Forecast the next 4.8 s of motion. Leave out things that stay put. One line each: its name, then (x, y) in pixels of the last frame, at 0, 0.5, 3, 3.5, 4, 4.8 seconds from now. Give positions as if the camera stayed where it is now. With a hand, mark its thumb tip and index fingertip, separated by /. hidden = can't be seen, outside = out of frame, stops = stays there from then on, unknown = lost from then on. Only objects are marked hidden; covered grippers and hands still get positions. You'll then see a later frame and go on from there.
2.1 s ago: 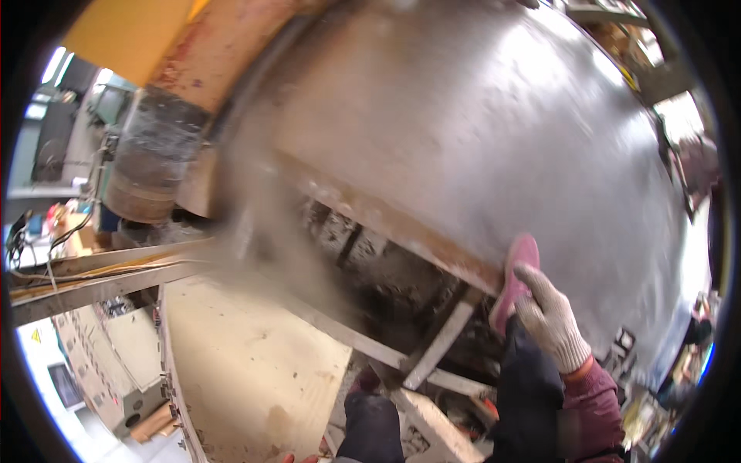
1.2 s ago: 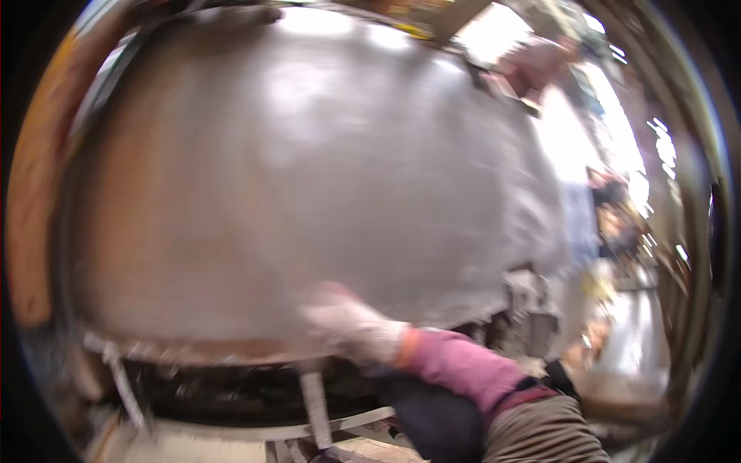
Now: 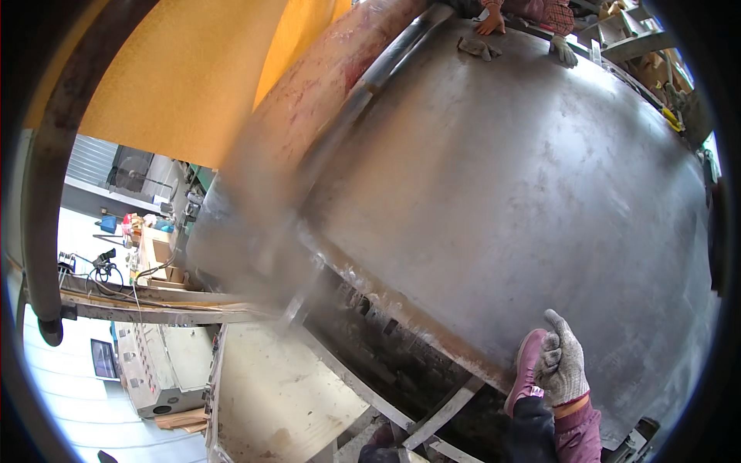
left hand: outside outside outside outside outside outside/(285, 441)
right hand: (560, 320)/(550, 316) (554, 326)/(545, 320) (647, 285)/(656, 249) (535, 398)/(526, 392) (538, 392)/(532, 382) (535, 390)/(531, 376)

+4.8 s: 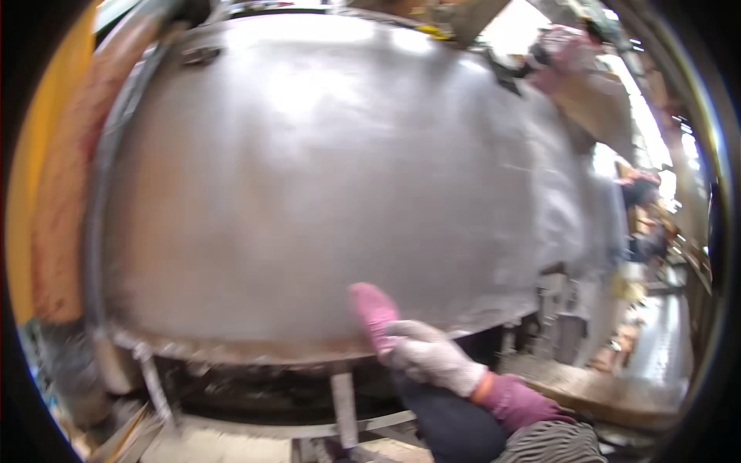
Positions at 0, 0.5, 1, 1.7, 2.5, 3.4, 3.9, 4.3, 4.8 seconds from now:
right hand: (404, 343)/(392, 331) (426, 333)/(417, 321) (438, 343)/(425, 332) (437, 344)/(425, 334) (482, 341)/(492, 323) (464, 313)/(468, 295) (471, 308)/(481, 289) (487, 295)/(497, 276) (511, 295)/(525, 287)

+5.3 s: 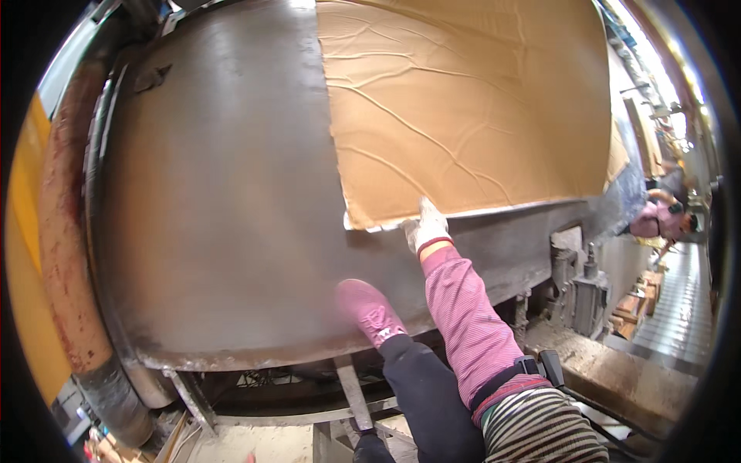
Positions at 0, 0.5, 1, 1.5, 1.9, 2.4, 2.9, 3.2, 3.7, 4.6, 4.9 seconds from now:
large tan leather sheet: (463, 110) (439, 86) (407, 159) (310, 171) (306, 171) (335, 159) (304, 144) stops
left hand: outside/(252, 461) (385, 257)/(390, 259) (221, 360)/(223, 350) (220, 326)/(226, 326) (222, 329)/(226, 331) (217, 313)/(206, 335) (229, 276)/(205, 270) (232, 291)/(206, 283) (192, 175)/(168, 177) (176, 171)/(152, 162) (177, 171)/(158, 181)
right hand: (421, 197)/(418, 209) (434, 248)/(444, 264) (506, 285)/(497, 288) (493, 287)/(473, 288) (485, 278)/(471, 288) (466, 294)/(464, 300) (318, 126)/(317, 102) (245, 109)/(239, 81) (261, 111)/(250, 80) (224, 71)/(213, 58) (211, 69)/(202, 58)

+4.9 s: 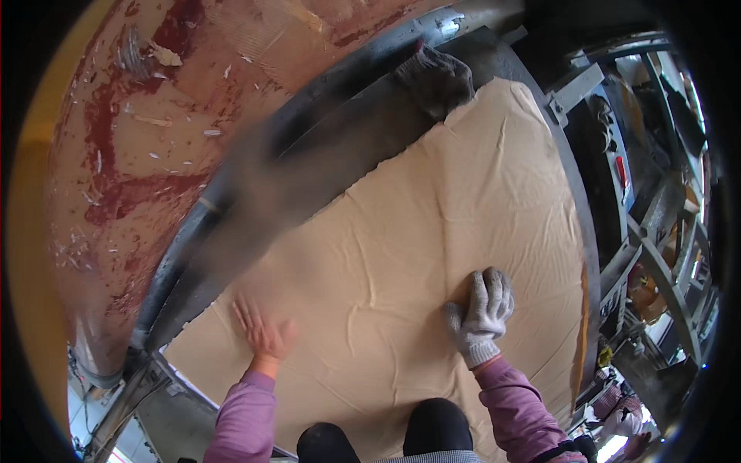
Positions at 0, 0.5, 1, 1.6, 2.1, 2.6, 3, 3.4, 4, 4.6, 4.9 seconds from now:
loose gray work glove: (437, 81) (440, 72) (397, 328) stops
red-handled scraper: (619, 169) (619, 169) (619, 169) (619, 169) (619, 169) (613, 167) (614, 178) (583, 212) (255, 185) (195, 201) (202, 215)
slim dark metal roller: (272, 139) (272, 139) (272, 139) (255, 153) (229, 141) (229, 141) (229, 141) (229, 141) (219, 184) (201, 187) (206, 188)
left hand: (290, 319)/(255, 290) (301, 315)/(269, 281) (290, 319)/(260, 286) (184, 225)/(168, 216) (261, 262)/(245, 231) (468, 186)/(466, 133) (484, 193)/(475, 138) (510, 250)/(493, 206) (183, 259)/(172, 247) (176, 258)/(161, 245) (179, 259)/(161, 248)
right hand: (453, 306)/(477, 276) (439, 64)/(425, 51) (442, 283)/(414, 230) (290, 233)/(282, 211) (294, 222)/(288, 198) (612, 169)/(618, 161) (618, 180)/(619, 172) (605, 275)/(613, 254) (286, 205)/(273, 170) (210, 206)/(194, 194) (223, 212)/(209, 205)

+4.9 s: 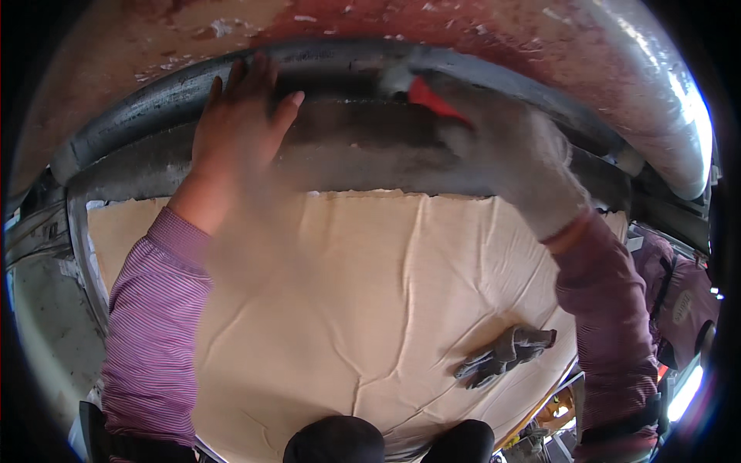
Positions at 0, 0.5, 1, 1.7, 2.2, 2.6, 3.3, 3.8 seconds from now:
red-handled scraper: (421, 93) (511, 108) (463, 52) (434, 65) (432, 77) (528, 111) (516, 110) (499, 109)
slim dark metal roller: (347, 67) (362, 70) (367, 59) (359, 64) (303, 87) (343, 82) (368, 99) (365, 95)
left hand: (292, 100)/(268, 61) (290, 93)/(269, 57) (279, 73)/(277, 33) (281, 97)/(266, 65) (276, 97)/(251, 65) (294, 81)/(280, 46) (224, 109)/(216, 83) (238, 81)/(224, 58)
right hand: (479, 127)/(459, 99) (514, 136)/(525, 104) (485, 84)/(480, 49) (482, 108)/(466, 82) (462, 113)/(446, 73) (548, 144)/(542, 105) (526, 137)/(518, 101) (519, 130)/(506, 97)

